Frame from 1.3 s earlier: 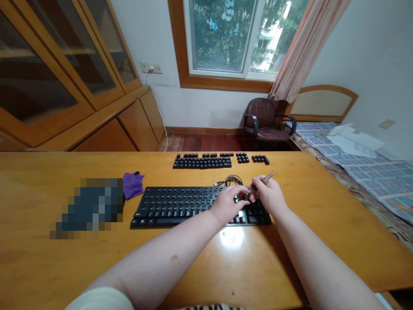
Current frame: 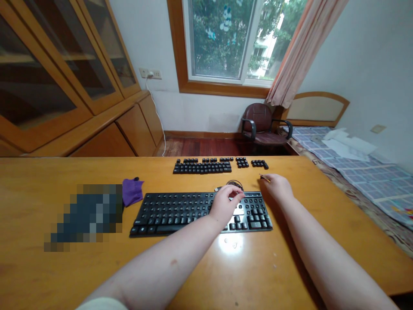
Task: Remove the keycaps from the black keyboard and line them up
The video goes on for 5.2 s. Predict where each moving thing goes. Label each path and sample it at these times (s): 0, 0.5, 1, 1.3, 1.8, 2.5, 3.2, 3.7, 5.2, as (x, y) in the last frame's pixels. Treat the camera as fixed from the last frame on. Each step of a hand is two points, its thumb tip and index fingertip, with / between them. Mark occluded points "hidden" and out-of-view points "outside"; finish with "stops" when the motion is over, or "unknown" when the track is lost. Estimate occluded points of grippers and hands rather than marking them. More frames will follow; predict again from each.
small metal prying tool: (266, 179) (260, 171) (260, 171) (280, 169) (291, 187) (266, 191) (262, 206) (266, 201) (270, 196)
small black keycap: (261, 177) (256, 169) stops
small black keycap: (256, 212) (256, 212) (256, 212) (256, 212) (256, 212) hidden hidden hidden (251, 203)
left hand: (242, 194)/(243, 195) (242, 194)/(243, 196) (243, 195)/(244, 197) (249, 204)/(251, 203) (250, 209)/(253, 202) (258, 226)/(255, 201) (255, 215)/(255, 205) (257, 217)/(258, 208) (252, 206)/(255, 201)
right hand: (264, 178)/(262, 176) (258, 170)/(257, 170) (258, 170)/(256, 168) (272, 164)/(268, 165) (285, 180)/(281, 186) (254, 192)/(259, 202) (249, 208)/(253, 213) (258, 197)/(264, 210) (257, 190)/(255, 200)

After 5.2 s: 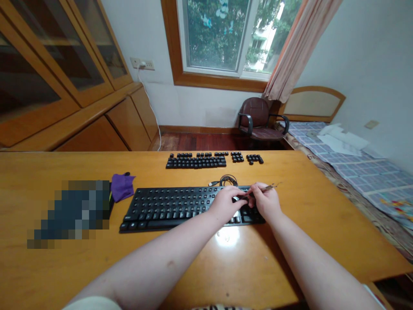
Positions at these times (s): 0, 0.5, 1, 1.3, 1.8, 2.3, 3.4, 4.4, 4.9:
small metal prying tool: (263, 190) (270, 195) (264, 189) hidden hidden hidden hidden hidden hidden
small black keycap: (244, 198) (236, 187) (251, 181) (260, 177) (257, 166) (256, 163) stops
left hand: (246, 201)/(248, 196) (238, 187)/(239, 187) (237, 185)/(236, 186) (236, 184)/(237, 188) (235, 185)/(239, 190) (235, 186)/(239, 191) (237, 187)/(240, 192) (238, 187)/(240, 192) (251, 209)/(253, 205)
right hand: (250, 185)/(248, 195) (257, 188)/(252, 195) (252, 185)/(251, 180) (261, 179)/(260, 178) (258, 168)/(257, 168) (257, 165)/(256, 164) (257, 163)/(255, 162) (258, 163)/(256, 163) (274, 159)/(268, 162)

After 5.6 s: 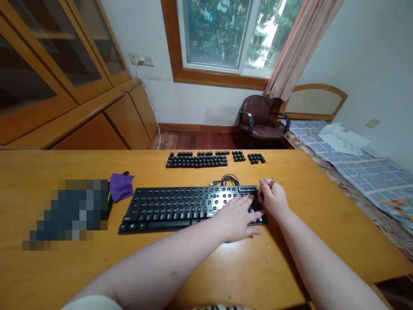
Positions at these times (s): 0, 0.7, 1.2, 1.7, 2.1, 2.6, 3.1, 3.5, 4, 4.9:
small metal prying tool: (268, 186) (271, 197) (273, 197) (282, 190) (278, 192) (269, 194) (278, 196) (257, 201) hidden hidden
small black keycap: hidden hidden hidden hidden (251, 200) (248, 197) (243, 192) (240, 194) (263, 178) (261, 164)
left hand: (262, 234)/(265, 213) (262, 234)/(264, 212) (261, 234)/(266, 213) (259, 221)/(260, 207) (254, 209)/(256, 196) (247, 201)/(250, 195) (248, 197)/(244, 188) (252, 201)/(242, 194) (243, 190)/(246, 192) (241, 188)/(246, 193)
right hand: (261, 182)/(260, 193) (256, 200)/(259, 207) (259, 192)/(263, 206) (276, 183)/(271, 195) (280, 186)/(268, 195) (267, 186)/(258, 196) (265, 188)/(257, 188) (247, 202)/(242, 196) (263, 179)/(263, 179) (263, 166)/(261, 165)

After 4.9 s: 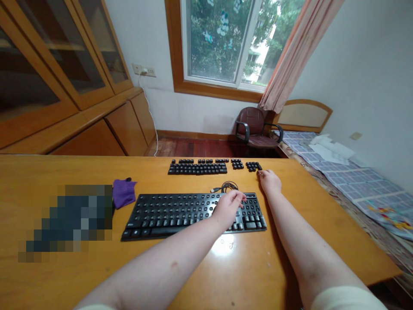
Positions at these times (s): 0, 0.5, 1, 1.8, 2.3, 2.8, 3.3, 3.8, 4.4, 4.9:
small metal prying tool: hidden hidden hidden hidden (282, 201) (273, 201) (275, 203) (274, 203) (273, 204) (275, 209)
left hand: (242, 194)/(246, 199) (242, 195)/(246, 199) (242, 195)/(246, 199) (243, 198)/(248, 201) (263, 249)/(269, 226) stops
right hand: (260, 174)/(259, 173) (260, 173)/(258, 171) (260, 173)/(259, 169) (263, 172)/(263, 168) (279, 188)/(278, 199) (269, 189)/(270, 200) (269, 193)/(270, 206) (270, 195)/(268, 207) (270, 196)/(268, 208) (269, 200)/(269, 211)

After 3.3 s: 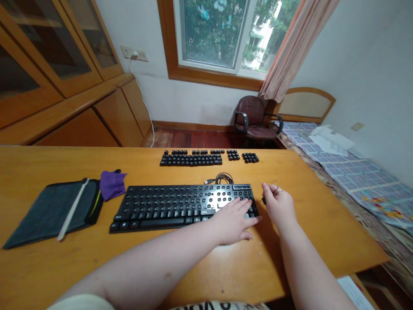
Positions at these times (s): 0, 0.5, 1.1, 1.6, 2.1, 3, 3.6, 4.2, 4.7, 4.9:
small metal prying tool: (270, 195) (269, 195) (268, 196) (268, 201) (267, 197) (264, 205) (264, 206) (264, 209) (267, 211) (269, 211)
right hand: (264, 185)/(264, 197) (265, 187)/(263, 199) (265, 188)/(262, 199) (263, 192)/(262, 203) (266, 185)/(262, 197) (262, 196)/(262, 208) (260, 198)/(261, 209) (261, 201)/(262, 211) (260, 204)/(262, 214) (261, 204)/(262, 214)

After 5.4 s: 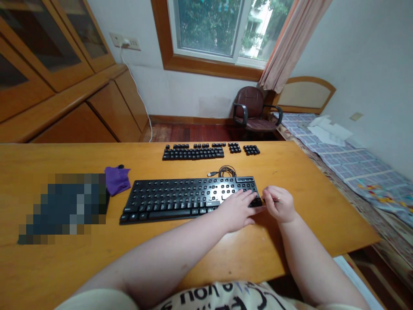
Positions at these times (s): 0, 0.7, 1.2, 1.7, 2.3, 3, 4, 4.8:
small metal prying tool: (272, 201) (273, 194) (278, 186) (277, 183) (263, 196) hidden hidden (255, 182)
long black keycap: (259, 202) (259, 202) (259, 202) (259, 201) (258, 199) (267, 181) (261, 157) (263, 156)
left hand: (256, 224)/(265, 208) (255, 225)/(264, 206) (254, 224)/(264, 205) (253, 213)/(259, 200) (253, 209)/(259, 205) (253, 207)/(255, 206) (252, 202)/(254, 193) (248, 195)/(243, 181)
right hand: (266, 194)/(266, 203) (269, 185)/(267, 196) (278, 175)/(272, 185) (271, 184)/(268, 183) (258, 208)/(256, 198) (266, 185)/(267, 185) (260, 158)/(262, 159) (250, 193)/(243, 188)

